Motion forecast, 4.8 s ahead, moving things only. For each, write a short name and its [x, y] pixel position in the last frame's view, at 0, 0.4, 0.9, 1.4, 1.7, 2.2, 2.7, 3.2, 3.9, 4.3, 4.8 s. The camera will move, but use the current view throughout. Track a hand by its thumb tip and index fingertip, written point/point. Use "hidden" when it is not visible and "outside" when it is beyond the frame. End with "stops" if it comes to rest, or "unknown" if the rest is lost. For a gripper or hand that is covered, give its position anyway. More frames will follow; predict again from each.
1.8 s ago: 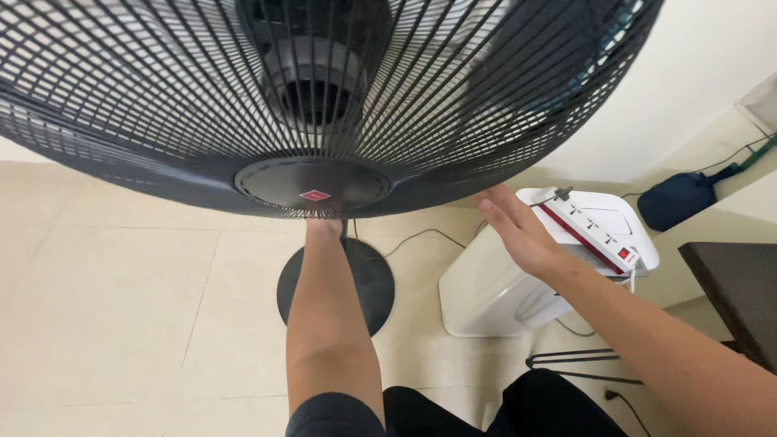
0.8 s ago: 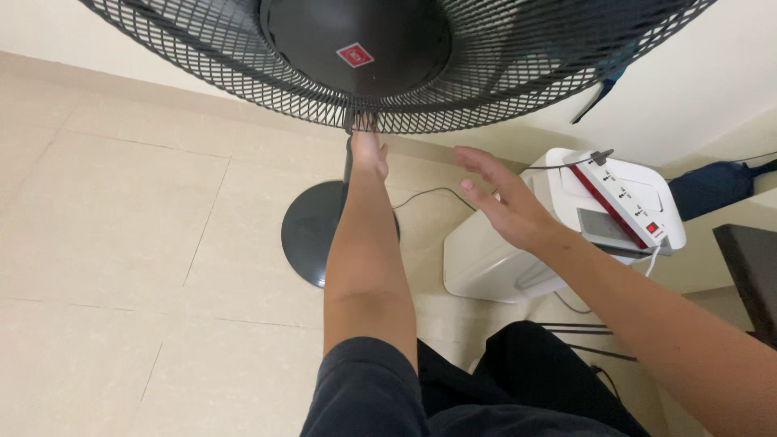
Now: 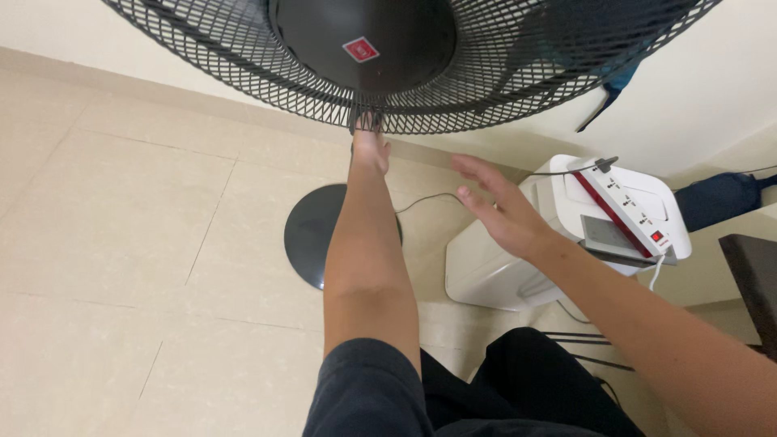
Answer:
left hand: [362, 114]/[370, 110] [347, 152]/[325, 153] [272, 236]/[239, 231] [261, 282]/[229, 268] [288, 273]/[259, 257] [407, 248]/[375, 234] [513, 238]/[471, 222] [568, 225]/[518, 209] [585, 208]/[543, 191] [590, 208]/[554, 191] [579, 231]/[544, 207]
right hand: [461, 192]/[454, 160] [464, 186]/[456, 156] [485, 196]/[464, 173] [560, 219]/[542, 200] [608, 232]/[590, 214] [672, 281]/[657, 265] [720, 322]/[704, 309] [727, 313]/[709, 300] [691, 295]/[688, 290] [652, 270]/[657, 268] [606, 272]/[630, 262]

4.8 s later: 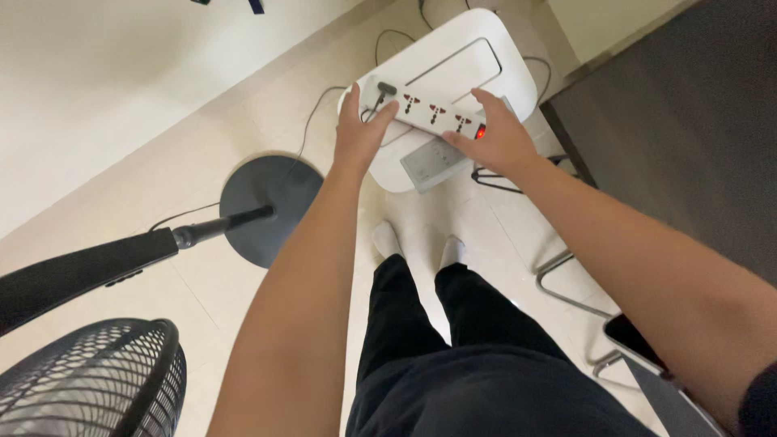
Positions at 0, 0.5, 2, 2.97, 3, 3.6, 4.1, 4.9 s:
black plug with cord: [386, 90] [386, 90] [381, 97] [367, 81] [364, 80] [249, 97] [43, 181] outside
white and red power strip: [431, 114] [424, 119] [424, 126] [419, 124] [418, 123] [402, 116] [391, 118] [392, 124]
left hand: [395, 108]/[353, 87] [404, 116]/[365, 84] [390, 99]/[381, 113] [379, 85]/[372, 102] [376, 85]/[370, 103] [260, 107]/[269, 139] [77, 181]/[107, 228] [83, 307]/[93, 282]
right hand: [448, 139]/[478, 91] [423, 154]/[448, 103] [438, 156]/[435, 120] [436, 156]/[433, 119] [436, 156]/[432, 118] [430, 150]/[429, 112] [419, 152]/[421, 106] [320, 166]/[327, 140]

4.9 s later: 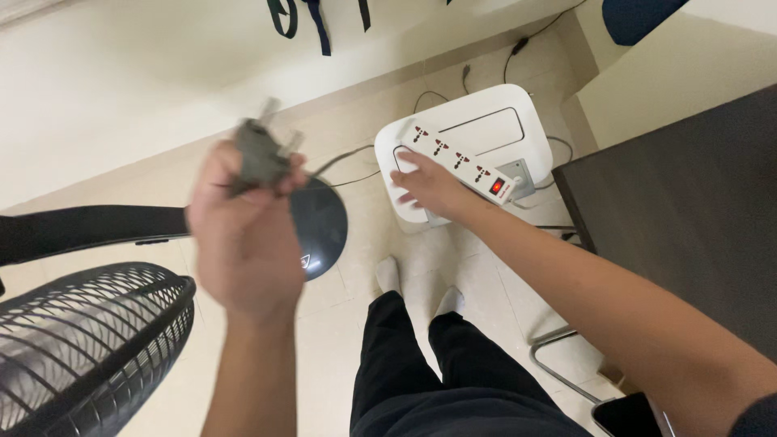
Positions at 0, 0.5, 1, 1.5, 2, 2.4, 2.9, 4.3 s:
black plug with cord: [261, 151] [384, 195] [480, 232] [500, 210] [495, 216] [457, 228] [458, 229] [431, 233]
white and red power strip: [456, 161] [456, 161] [456, 161] [456, 161] [456, 161] [456, 161] [534, 168] [457, 167]
left hand: [250, 208]/[261, 192] [406, 218]/[409, 231] [451, 214]/[455, 216] [453, 143]/[457, 145] [438, 155]/[440, 161] [433, 169]/[435, 172] [425, 170]/[408, 150] [402, 169]/[393, 175]
right hand: [391, 175]/[396, 157] [436, 135]/[431, 144] [477, 151]/[464, 141] [484, 164]/[479, 148] [505, 158]/[500, 162] [532, 164]/[515, 175] [504, 180]/[499, 187] [512, 175]/[508, 181]

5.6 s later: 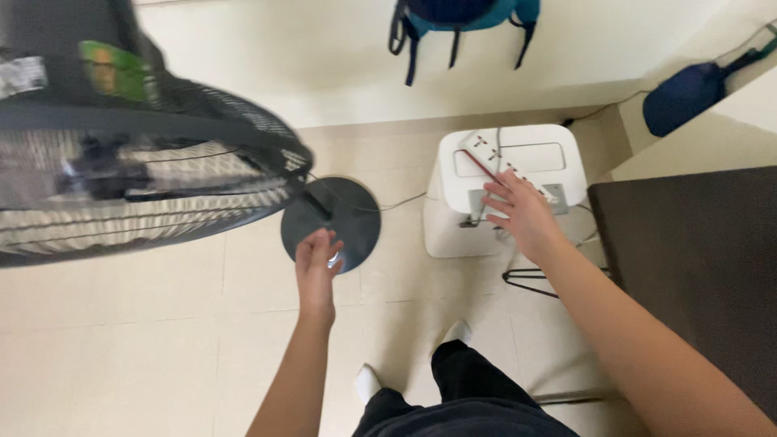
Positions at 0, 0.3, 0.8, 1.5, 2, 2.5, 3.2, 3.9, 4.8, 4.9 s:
black pedestal fan: [109, 172] [109, 172] [109, 172] [109, 172] [109, 172] [109, 172] [97, 159] [98, 162] [106, 170] [101, 171]
left hand: [321, 233]/[326, 234] [275, 245]/[286, 241] [178, 276]/[195, 264] [30, 303]/[57, 278] [5, 238]/outside outside outside outside outside outside
right hand: [510, 172]/[496, 177] [475, 183]/[465, 185] [412, 204]/[410, 197] [329, 182]/[333, 155] [284, 155]/[304, 117] [143, 146]/[151, 38] outside outside outside outside

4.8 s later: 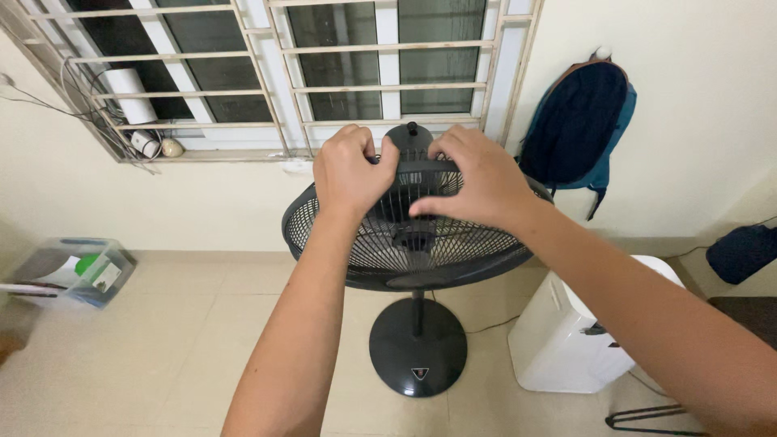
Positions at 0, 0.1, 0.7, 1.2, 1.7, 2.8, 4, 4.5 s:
left hand: [389, 139]/[365, 160] [395, 138]/[365, 161] [384, 143]/[365, 154] [370, 171]/[353, 167] [357, 175]/[349, 163] [409, 168]/[371, 167] [390, 143]/[367, 170] [379, 137]/[371, 159]
right hand: [415, 214]/[437, 162] [417, 173]/[430, 147] [408, 181]/[422, 160] [404, 181]/[421, 159] [405, 180]/[423, 157] [413, 158]/[413, 157] [401, 163]/[412, 160] [395, 160]/[411, 161]

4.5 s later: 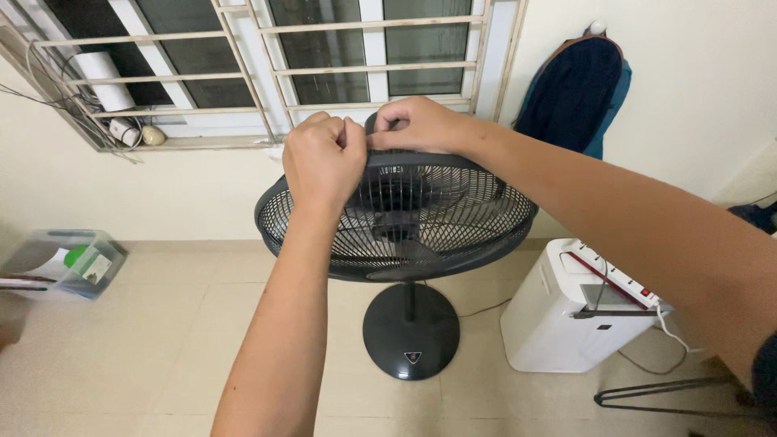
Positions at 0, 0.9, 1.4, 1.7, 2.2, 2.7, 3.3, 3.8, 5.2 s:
left hand: [351, 120]/[344, 143] [351, 127]/[343, 153] [351, 131]/[346, 152] [352, 131]/[346, 154] [352, 134]/[343, 161] [350, 132]/[341, 159] [352, 134]/[342, 165] [370, 141]/[341, 163] [343, 142]/[297, 176]
right hand: [372, 145]/[388, 145] [377, 144]/[389, 145] [372, 144]/[388, 149] [374, 148]/[386, 150] [376, 166]/[390, 157] [377, 166]/[393, 156] [377, 166]/[389, 157] [375, 156]/[383, 152] [485, 162]/[501, 151]

